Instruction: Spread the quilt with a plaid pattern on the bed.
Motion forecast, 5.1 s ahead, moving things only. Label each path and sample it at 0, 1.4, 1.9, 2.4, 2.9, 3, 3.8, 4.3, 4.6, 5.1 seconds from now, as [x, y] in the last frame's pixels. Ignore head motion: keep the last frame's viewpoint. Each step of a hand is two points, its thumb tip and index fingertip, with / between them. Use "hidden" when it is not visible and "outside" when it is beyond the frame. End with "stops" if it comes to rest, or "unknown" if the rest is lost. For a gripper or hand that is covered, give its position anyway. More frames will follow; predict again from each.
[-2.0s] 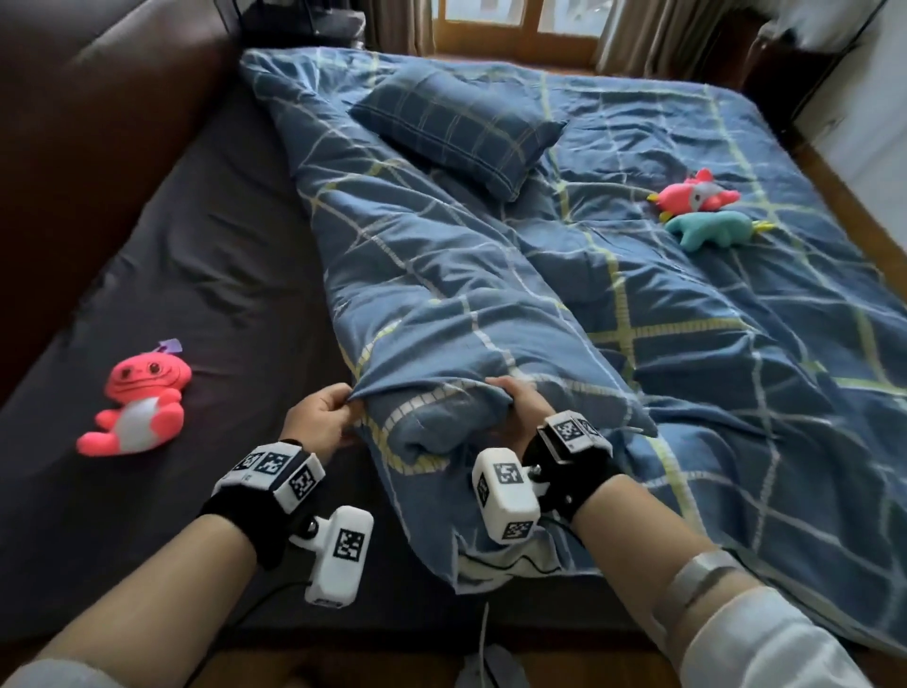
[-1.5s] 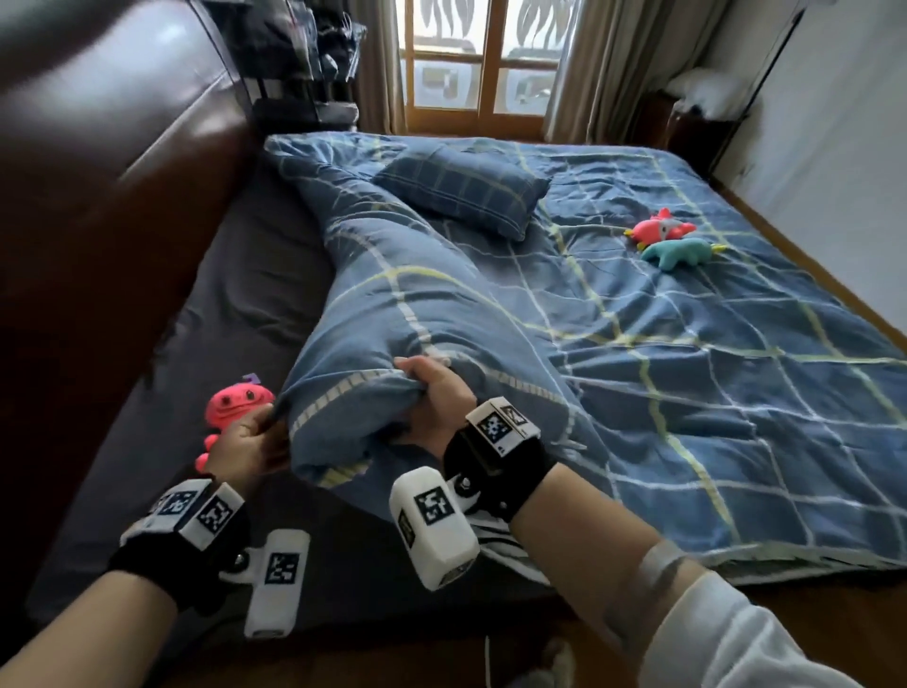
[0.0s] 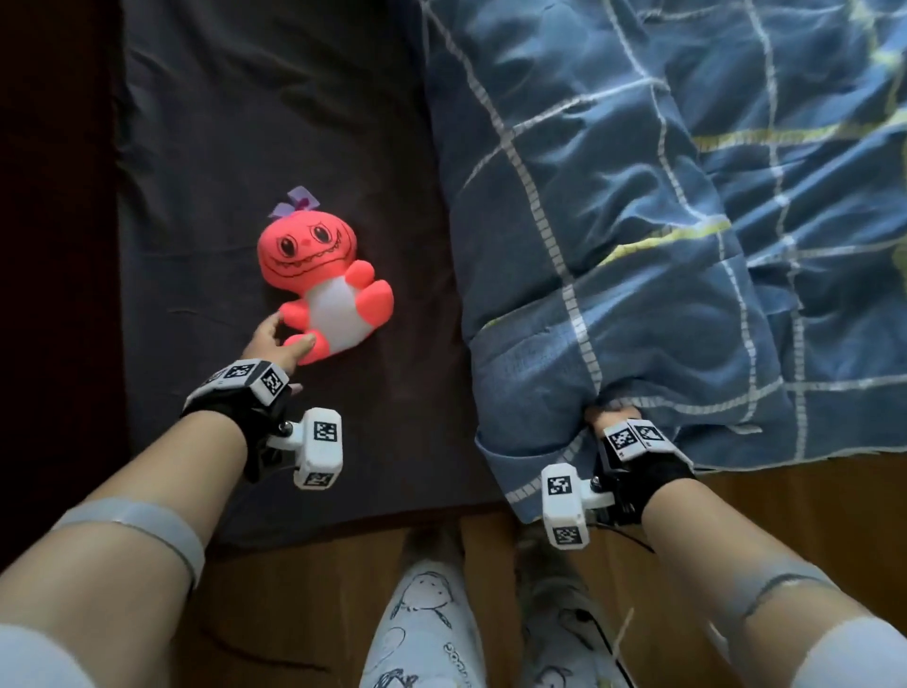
blue plaid quilt: [694, 199] outside [843, 217] outside [690, 158] [596, 200] [435, 217] [584, 149] stops
pink plush toy with purple bow: [323, 284] [841, 84] stops
left hand: [314, 339]/[284, 311] [646, 362]/[632, 315] [622, 428]/[613, 376] [678, 280]/[668, 216] [93, 562]/[65, 362] [76, 573]/[16, 425] outside [176, 548]/[186, 520] [414, 486]/[402, 513] outside
right hand: [555, 433]/[584, 402] [762, 406]/[819, 395] [749, 360]/[716, 391] [691, 391]/[690, 346] [239, 638]/[238, 575] [208, 658]/[186, 595] [212, 602]/[190, 509] [401, 523]/[414, 486] [562, 527]/[571, 519] outside

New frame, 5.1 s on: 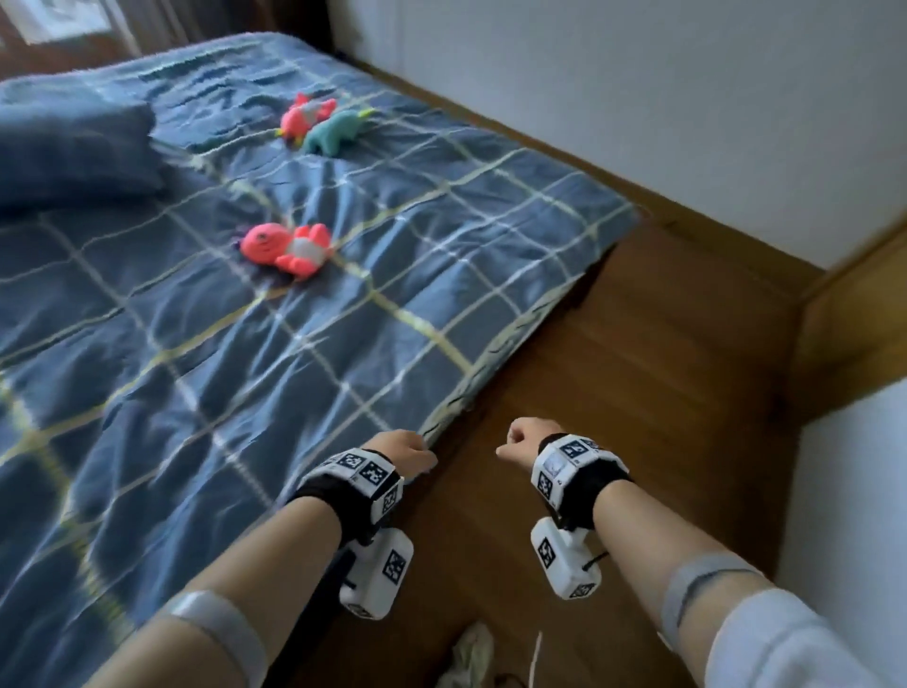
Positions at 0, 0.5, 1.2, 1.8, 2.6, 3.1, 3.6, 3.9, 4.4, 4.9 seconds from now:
blue plaid quilt: [241, 312] [241, 312] [241, 312] [452, 308] [193, 187] stops
left hand: [433, 458]/[425, 472] [541, 371]/[531, 380] [476, 366]/[444, 348] [452, 371]/[439, 361] [521, 389]/[512, 382] [624, 287]/[621, 282] [763, 155]/[743, 170] [733, 106]/[723, 115] [752, 55]/[748, 60] [676, 18]/[667, 30]
right hand: [501, 451]/[515, 453] [621, 379]/[634, 379] [545, 348]/[533, 328] [523, 302]/[509, 303] [561, 341]/[552, 340] [646, 287]/[650, 284] [766, 167]/[774, 168] [774, 90]/[780, 100] [789, 42]/[788, 55] [697, 18]/[698, 21]

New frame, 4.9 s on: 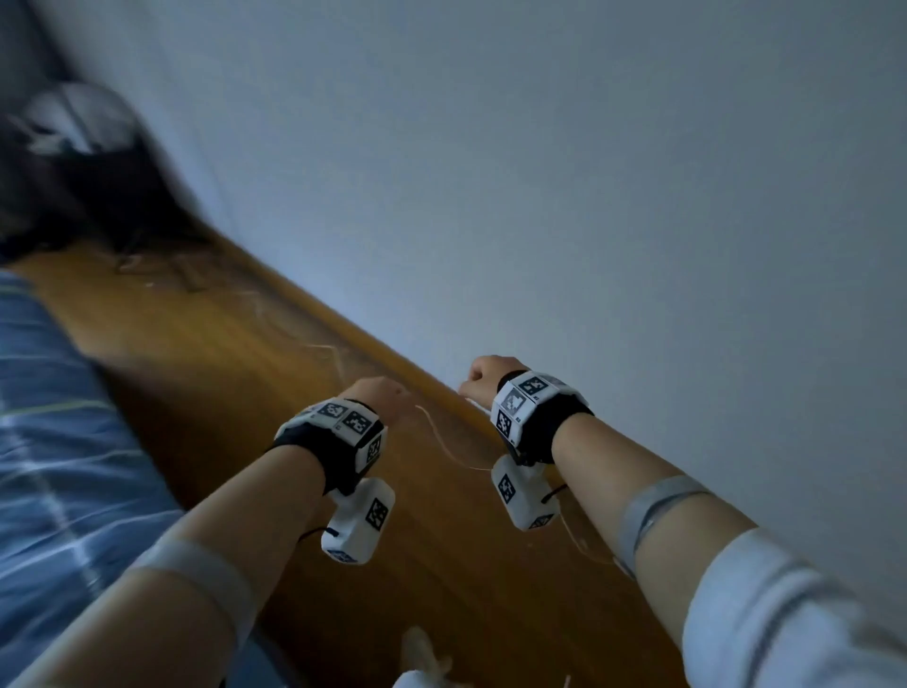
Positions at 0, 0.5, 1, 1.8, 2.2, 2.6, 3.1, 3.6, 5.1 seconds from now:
left hand: [399, 396]/[395, 405] [198, 259]/[195, 270] [116, 200]/[117, 209] outside outside outside outside outside outside
right hand: [462, 387]/[470, 391] [231, 250]/[236, 250] [145, 188]/[152, 192] outside outside outside outside outside outside

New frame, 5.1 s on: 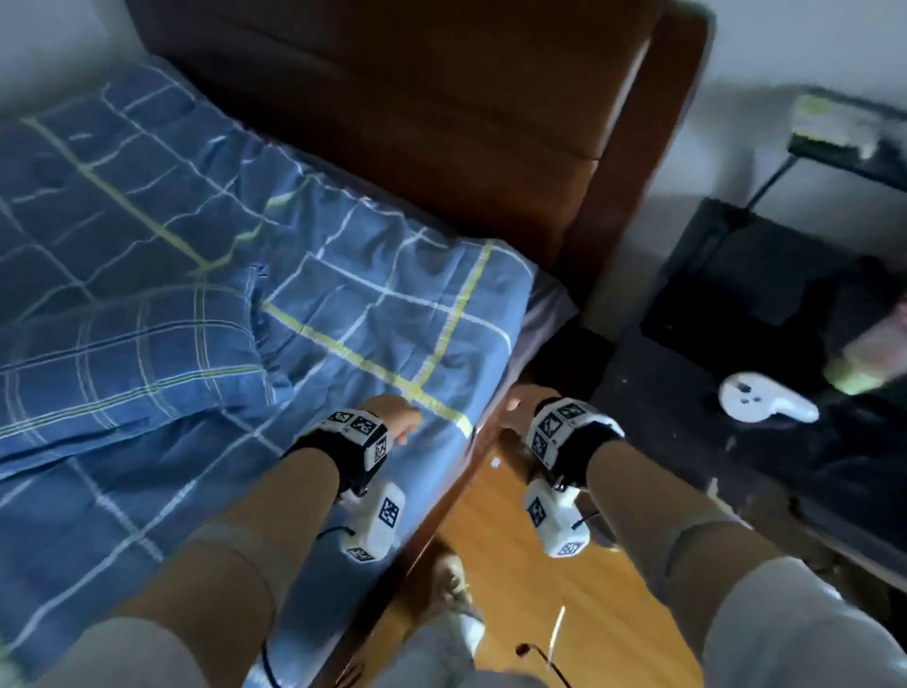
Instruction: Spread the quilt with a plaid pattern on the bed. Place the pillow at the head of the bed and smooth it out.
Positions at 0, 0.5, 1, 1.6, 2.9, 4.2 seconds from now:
blue plaid quilt: [269, 270] [269, 270] [364, 316] [398, 283] [175, 510] [175, 510]
blue plaid pillow: [128, 366] [128, 366] [128, 366] [128, 366] [215, 363] [202, 380]
left hand: [416, 425]/[411, 436] [443, 345]/[445, 345] [487, 358]/[450, 340] [477, 356]/[475, 345] [331, 520]/[302, 499] [329, 386]/[330, 388]
right hand: [497, 411]/[507, 403] [498, 312]/[504, 309] [498, 274]/[510, 245] [541, 266]/[543, 258] [275, 389]/[291, 399] [361, 382]/[368, 388]

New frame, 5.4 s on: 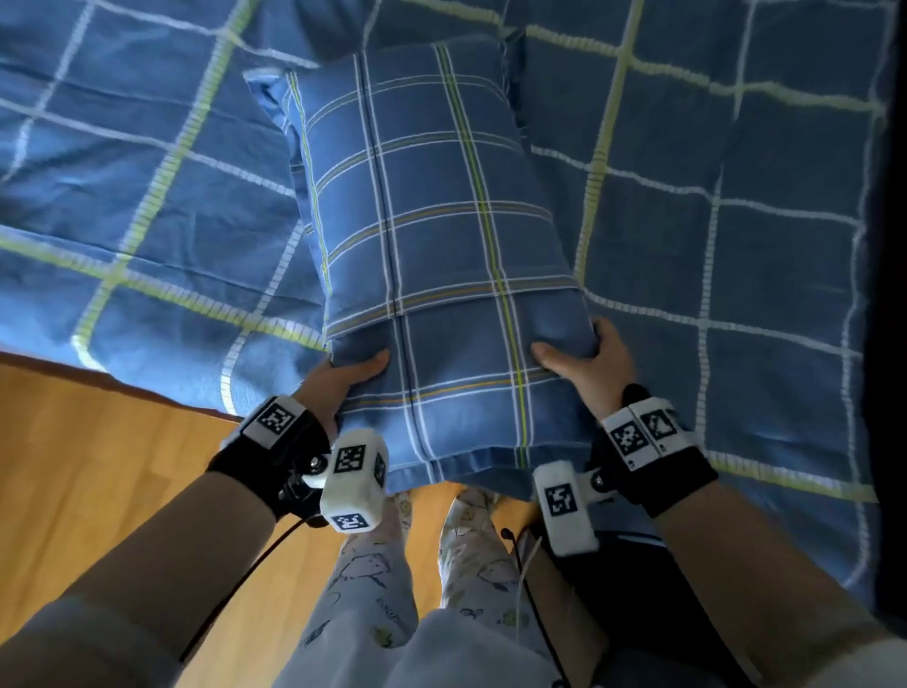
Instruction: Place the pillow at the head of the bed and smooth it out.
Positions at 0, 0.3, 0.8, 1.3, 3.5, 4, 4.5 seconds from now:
blue plaid pillow: [425, 255] [434, 270] [511, 231] [647, 314] [501, 368] [495, 358] [490, 350]
left hand: [387, 361]/[391, 356] [371, 365]/[375, 355] [440, 307]/[435, 295] [506, 352]/[520, 345] [362, 411]/[377, 449] unknown
right hand: [539, 349]/[562, 324] [540, 371]/[547, 355] [503, 411]/[495, 403] [635, 420]/[673, 371] [554, 476]/[558, 461] unknown

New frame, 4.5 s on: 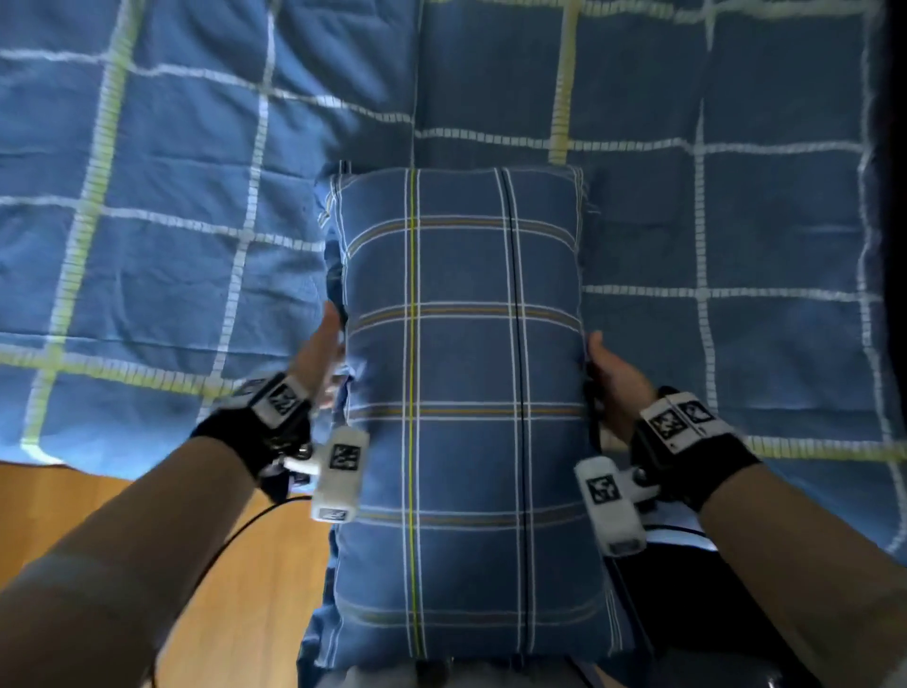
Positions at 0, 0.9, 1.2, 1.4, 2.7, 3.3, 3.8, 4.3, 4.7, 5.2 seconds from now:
blue plaid pillow: [462, 404] [465, 341] [481, 287] [544, 143] [585, 275] [623, 273] [611, 314] [653, 284] [571, 251] [587, 237]
left hand: [331, 294]/[350, 315] [381, 191]/[367, 189] [353, 64]/[334, 49] outside outside outside outside outside outside outside
right hand: [581, 307]/[571, 327] [542, 189]/[547, 213] [627, 75]/[613, 99] unknown

